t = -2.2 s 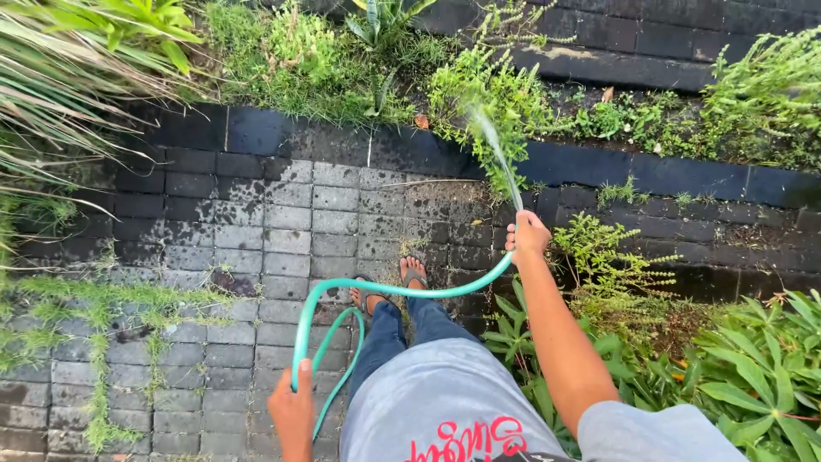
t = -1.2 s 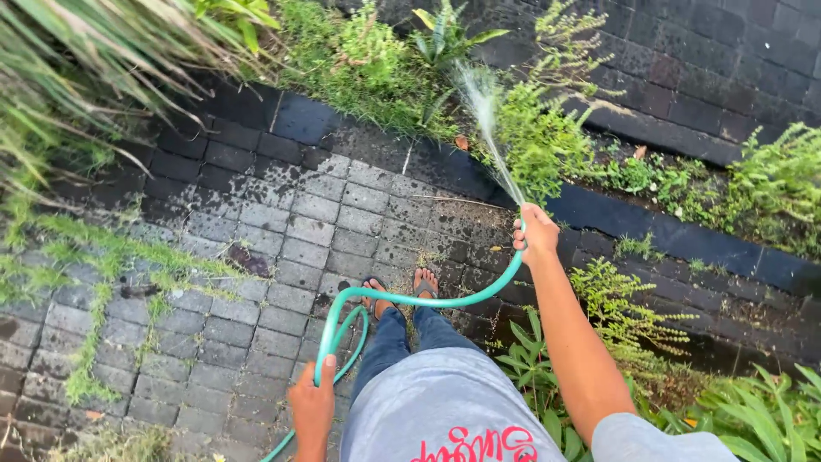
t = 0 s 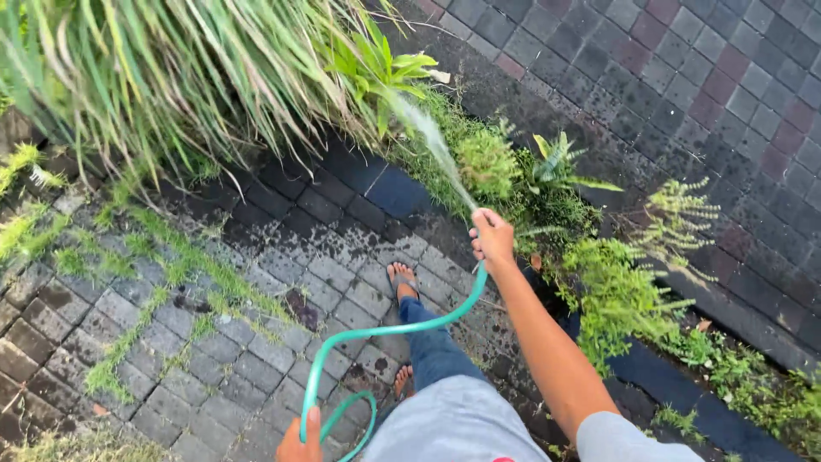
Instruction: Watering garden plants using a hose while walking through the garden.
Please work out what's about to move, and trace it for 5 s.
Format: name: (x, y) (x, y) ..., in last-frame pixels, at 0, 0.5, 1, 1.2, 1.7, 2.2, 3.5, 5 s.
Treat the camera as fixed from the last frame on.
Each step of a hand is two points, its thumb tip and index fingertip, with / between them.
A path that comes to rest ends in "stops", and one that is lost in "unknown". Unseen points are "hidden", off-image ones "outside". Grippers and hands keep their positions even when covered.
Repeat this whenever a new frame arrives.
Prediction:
green garden hose: (391, 330) (360, 248) (349, 282) (353, 282) (340, 282) (296, 292) (297, 309) (321, 326)
left hand: (314, 410)/(314, 417) (294, 384)/(298, 396) (282, 387)/(286, 403) (279, 390)/(283, 404) (248, 385)/(251, 400) (206, 374)/(210, 386) (200, 372)/(199, 394) (209, 362)/(205, 376)
right hand: (477, 211)/(475, 209) (423, 104)/(420, 105) (407, 155)/(404, 157) (425, 165)/(422, 167) (437, 169)/(436, 168) (403, 188)/(408, 184) (402, 209)/(405, 205) (473, 290)/(470, 290)

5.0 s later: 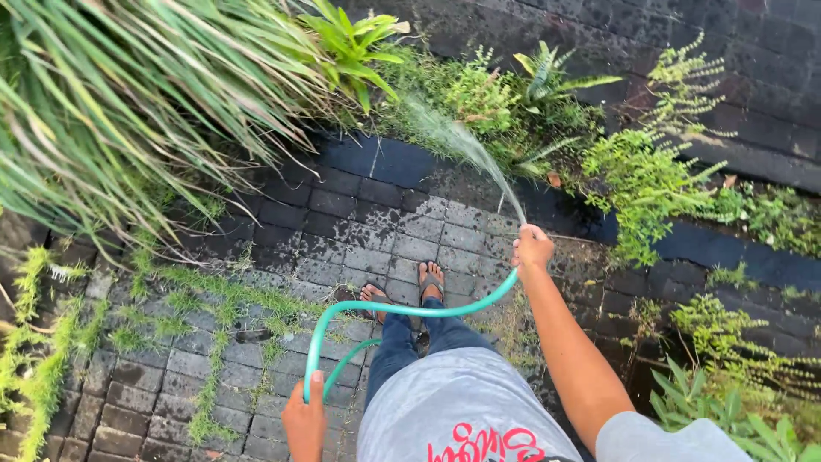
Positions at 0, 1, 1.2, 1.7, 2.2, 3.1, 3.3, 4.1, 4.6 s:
green garden hose: (398, 309) (425, 313) (413, 321) (419, 352) (488, 366) (485, 377) (483, 379) (471, 383) (463, 375)
left hand: (317, 375)/(317, 389) (333, 369)/(330, 388) (335, 367)/(326, 386) (333, 375)/(323, 389) (380, 392)/(364, 404) (395, 418)/(382, 429) (393, 422)/(381, 431) (378, 434)/(365, 451) (368, 430)/(358, 451)
right hand: (520, 227)/(516, 227) (542, 254)/(539, 251) (526, 270)/(523, 267) (547, 322)/(544, 320) (640, 354)/(636, 349) (629, 325)/(624, 321) (624, 324)/(619, 320) (586, 302)/(582, 299) (577, 290)/(573, 284)

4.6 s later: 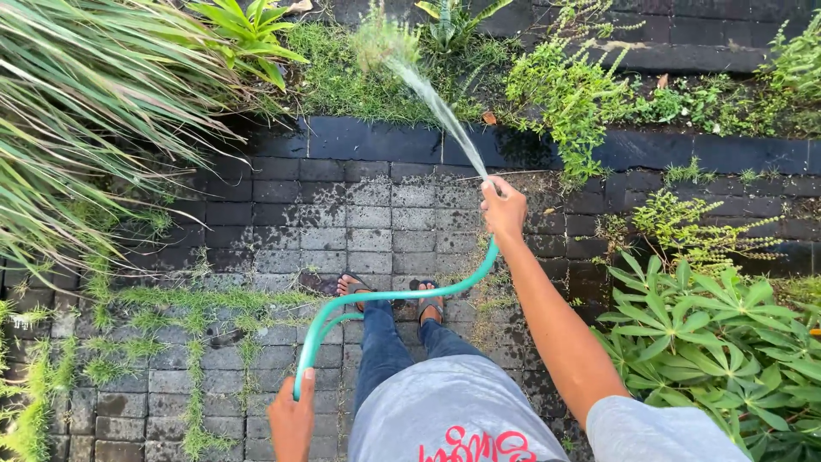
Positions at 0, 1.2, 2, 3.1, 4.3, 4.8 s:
green garden hose: (391, 295) (394, 298) (397, 300) (417, 289) (398, 287) (439, 274)
left hand: (309, 372)/(306, 397) (314, 374)/(313, 396) (314, 370)/(313, 394) (325, 364)/(322, 384) (315, 369)/(312, 379) (329, 355)/(325, 365)
right hand: (484, 184)/(482, 181) (478, 187)/(472, 173) (491, 198)/(484, 196) (558, 193)/(550, 193) (512, 159)/(506, 160) (604, 182)/(598, 180)

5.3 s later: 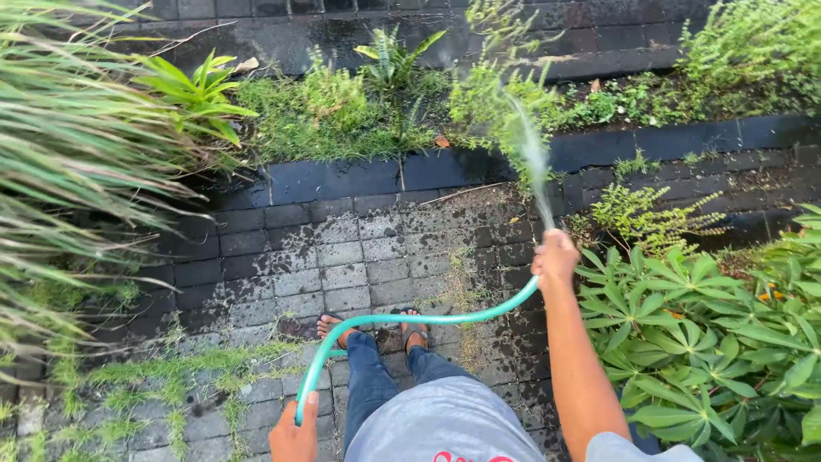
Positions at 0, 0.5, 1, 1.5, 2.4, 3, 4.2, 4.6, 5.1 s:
green garden hose: (404, 318) (441, 313) (442, 325) (437, 333) (438, 316) (458, 306) (253, 375) (162, 388) (95, 426)
left hand: (312, 399)/(308, 412) (338, 376)/(331, 390) (343, 374)/(336, 381) (337, 376)/(328, 389) (332, 380)/(325, 388) (346, 377)/(337, 382) outside outside outside
right hand: (552, 232)/(547, 232) (604, 251)/(605, 251) (594, 268)/(597, 268) (574, 267)/(572, 265) (610, 267)/(610, 265) (672, 273)/(674, 268) (176, 253)/(177, 251) outside outside

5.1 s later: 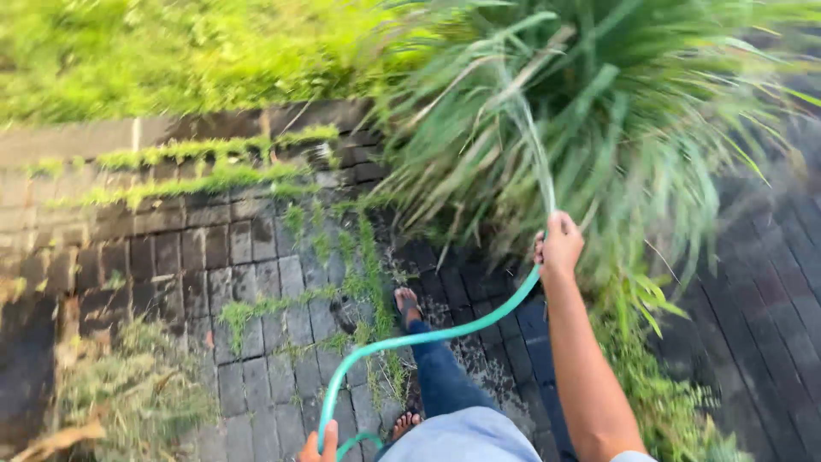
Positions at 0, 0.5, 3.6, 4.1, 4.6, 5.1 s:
green garden hose: (417, 339) (352, 239) (254, 140) (273, 187) (340, 246) (349, 350)
left hand: (332, 426)/(332, 433) (270, 341)/(272, 362) unknown
right hand: (546, 217)/(541, 215) (485, 158)/(483, 159) (243, 262)/(255, 270) (256, 321)/(262, 324) (269, 389)/(273, 393) outside

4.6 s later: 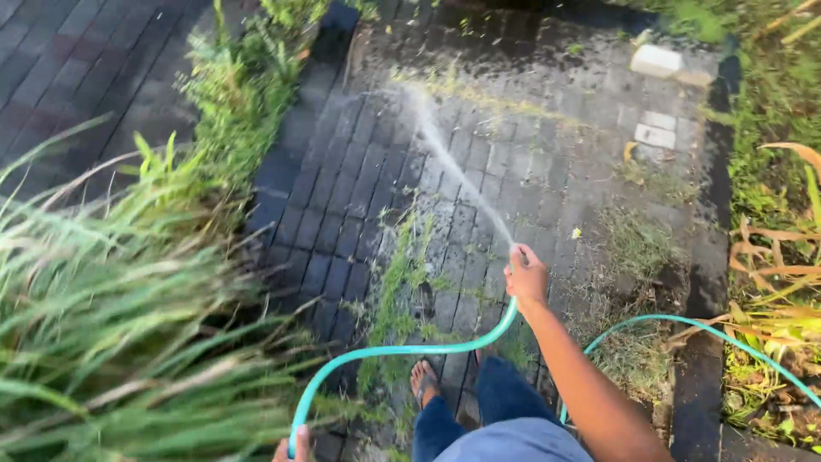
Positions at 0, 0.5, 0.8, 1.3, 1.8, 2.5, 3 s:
green garden hose: (404, 349) (439, 249) (456, 229) (497, 219) (523, 259) (529, 310) (513, 330)
left hand: (299, 428)/(294, 445) (350, 299)/(346, 313) (374, 286)/(368, 295) (393, 272)/(386, 284) (409, 297)/(401, 305) (410, 316)/(401, 321) (406, 340)/(399, 341)
right hand: (514, 248)/(511, 245) (531, 160)/(528, 160) (535, 134)/(531, 137) (637, 161)/(632, 163) (684, 215)/(679, 214) (719, 282)/(715, 281) (681, 302)/(676, 300)

